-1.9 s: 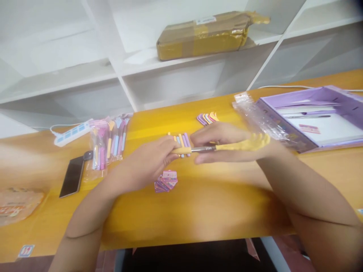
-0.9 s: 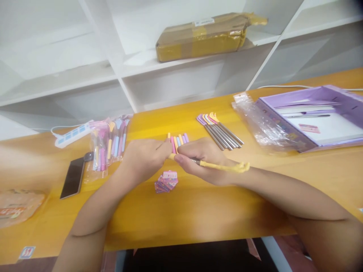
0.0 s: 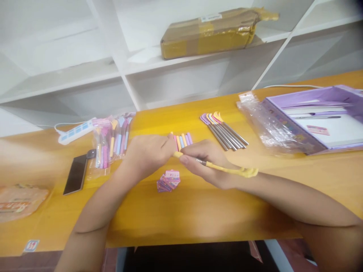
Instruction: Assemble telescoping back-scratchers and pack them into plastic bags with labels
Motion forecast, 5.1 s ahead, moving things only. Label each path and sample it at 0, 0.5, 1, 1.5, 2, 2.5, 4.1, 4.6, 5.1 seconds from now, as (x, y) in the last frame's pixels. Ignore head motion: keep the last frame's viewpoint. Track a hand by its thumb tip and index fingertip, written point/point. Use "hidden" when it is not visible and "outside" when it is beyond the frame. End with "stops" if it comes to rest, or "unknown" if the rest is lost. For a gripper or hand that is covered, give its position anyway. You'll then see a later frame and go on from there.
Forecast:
yellow-claw metal back-scratcher: (210, 165) (201, 148) (201, 147) (202, 148) (201, 147) (198, 145) hidden (233, 108) (232, 128)
yellow handle grip: (176, 154) (171, 141) (171, 140) (169, 140) (168, 139) (170, 141) (106, 115) (155, 131) (168, 142)
left hand: (168, 138)/(162, 153) (164, 132)/(159, 145) (163, 129)/(156, 142) (163, 128)/(155, 140) (161, 128)/(155, 139) (163, 136)/(161, 144) (113, 107)/(108, 121) (158, 141)/(159, 132) (166, 142)/(163, 134)
right hand: (175, 161)/(201, 169) (175, 138)/(194, 154) (174, 139)/(192, 153) (175, 139)/(191, 154) (175, 140)/(192, 155) (173, 136)/(188, 150) (212, 126)/(238, 147) (235, 111)/(249, 114) (232, 125)/(235, 127)

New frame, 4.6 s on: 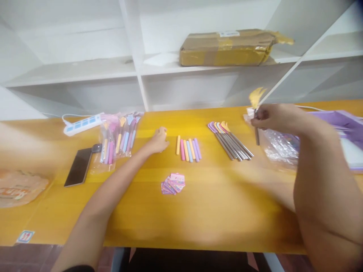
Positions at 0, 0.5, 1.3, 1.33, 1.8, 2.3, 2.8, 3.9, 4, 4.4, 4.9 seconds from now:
yellow-claw metal back-scratcher: (256, 119) (247, 138) (253, 143) stops
yellow handle grip: (164, 132) (185, 141) stops
yellow-claw metal back-scratcher: hidden hidden hidden hidden hidden (151, 127) (179, 139) (186, 148) (186, 148) (183, 148) (161, 130)
clear plastic bag: hidden hidden hidden hidden hidden (151, 128) (183, 136) (189, 144) (189, 144) (185, 144) (166, 126)
pink label card: hidden hidden hidden hidden hidden (173, 106) (200, 129) (205, 132) (205, 132) (209, 133) (177, 176)
left hand: (166, 142)/(167, 134) (173, 144)/(171, 137) (127, 123)/(122, 120) (127, 124)/(122, 121) unknown
right hand: (247, 122)/(261, 127) (241, 136)/(244, 138) (242, 130)/(242, 135) (241, 130)/(242, 135) (238, 128)/(240, 134) (224, 121)/(224, 122) (209, 136)/(215, 125) (217, 136)/(211, 134) (217, 135)/(212, 132) (220, 127)/(219, 133) (180, 167)/(180, 166)

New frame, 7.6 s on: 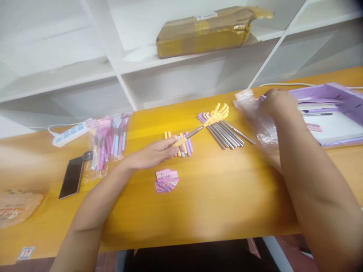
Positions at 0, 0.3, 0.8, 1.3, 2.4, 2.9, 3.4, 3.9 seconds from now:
yellow-claw metal back-scratcher: (204, 125) (203, 124) (204, 125) (208, 123) (196, 152) (193, 166) (191, 177) (191, 178)
yellow handle grip: (179, 142) (178, 141) (178, 141) (181, 139) (169, 143) (164, 149) (162, 154) (159, 151)
clear plastic bag: (258, 117) (250, 111) (249, 113) (248, 119) stops
left hand: (183, 149)/(185, 156) (182, 147)/(181, 154) (181, 148)/(179, 154) (180, 144)/(173, 153) (164, 132)/(156, 145) (163, 135)/(154, 145) (164, 136)/(155, 148) (161, 136)/(151, 148)
right hand: (261, 104)/(271, 99) (240, 107)/(251, 102) unknown

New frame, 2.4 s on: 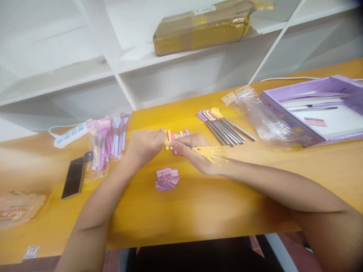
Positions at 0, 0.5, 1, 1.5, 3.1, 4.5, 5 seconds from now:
yellow-claw metal back-scratcher: (196, 150) (193, 164) (192, 176) (193, 176) (268, 190) (238, 133) (238, 133)
yellow handle grip: (167, 142) (161, 149) (155, 154) (152, 151) hidden (151, 144) (160, 142)
right hand: (170, 143)/(185, 156) (171, 152)/(187, 163) (173, 162)/(184, 169) (174, 163)/(185, 170) (230, 174)/(240, 187) (235, 109)/(240, 116) (216, 144)/(214, 148)

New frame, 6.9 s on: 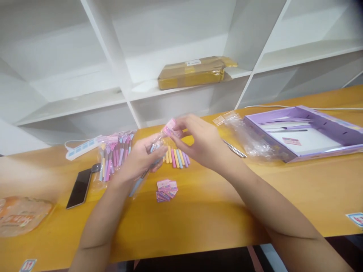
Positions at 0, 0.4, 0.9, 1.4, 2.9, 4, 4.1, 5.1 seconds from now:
blue-claw metal back-scratcher: (151, 156) (160, 159) (154, 155) (151, 155) hidden (195, 141) (195, 142) (170, 137)
blue handle grip: (136, 187) hidden hidden hidden hidden (169, 168) (169, 167) (163, 171)
clear plastic bag: (150, 158) (162, 155) (156, 151) (154, 152) hidden (207, 123) (212, 118) (241, 128)
pink label card: (170, 128) (175, 137) (171, 133) (175, 136) (166, 183) stops
left hand: (171, 148)/(173, 136) (174, 159)/(173, 163) (168, 154)/(174, 145) (165, 153)/(173, 141) unknown
right hand: (174, 135)/(174, 133) (180, 136)/(180, 131) (180, 138)/(181, 130) (187, 134)/(185, 135) (174, 174)/(172, 172) (223, 87)/(216, 97) (225, 86)/(218, 98) (250, 120)/(249, 118)

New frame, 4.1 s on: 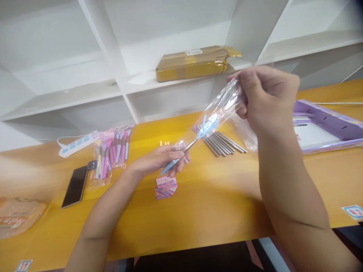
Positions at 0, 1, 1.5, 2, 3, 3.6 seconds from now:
blue-claw metal back-scratcher: (197, 138) (169, 133) (177, 134) (182, 130) (183, 145) (206, 138)
blue handle grip: (170, 165) (162, 169) (157, 170) (164, 155) (158, 143) (132, 131)
clear plastic bag: (217, 112) (242, 123) (245, 127) (252, 128) stops
left hand: (185, 155)/(187, 161) (174, 146)/(178, 137) (174, 149)/(182, 145) (177, 145)/(176, 143) (155, 132)/(150, 147) (130, 126)/(128, 137)
right hand: (233, 75)/(223, 89) (251, 114)/(250, 112) (244, 116)/(255, 117) unknown

